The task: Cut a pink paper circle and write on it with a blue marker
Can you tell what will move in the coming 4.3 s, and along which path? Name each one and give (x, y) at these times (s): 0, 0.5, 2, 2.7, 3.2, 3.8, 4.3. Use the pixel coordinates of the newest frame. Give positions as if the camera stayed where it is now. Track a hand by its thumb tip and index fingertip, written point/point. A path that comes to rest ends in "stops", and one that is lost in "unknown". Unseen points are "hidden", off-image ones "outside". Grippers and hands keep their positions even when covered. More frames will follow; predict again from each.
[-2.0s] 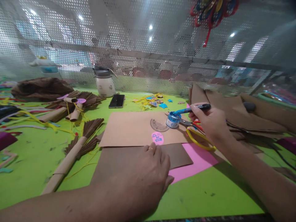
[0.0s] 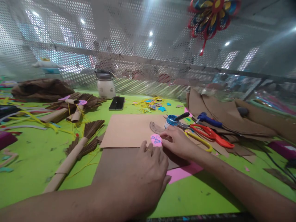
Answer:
pink paper circle with blue writing: (156, 141) (157, 141) (164, 138) (162, 135) stops
left hand: (170, 176)/(165, 157) (170, 175)/(166, 157) (161, 142)/(159, 143) (159, 141)/(158, 142) (159, 140)/(158, 142) (162, 138)/(159, 140) (164, 139)/(159, 141)
right hand: (162, 139)/(160, 139) (165, 139)/(158, 137) (168, 131)/(165, 131) (166, 137)/(167, 142) (165, 137)/(167, 142) (168, 136)/(167, 143) (168, 136)/(168, 143)

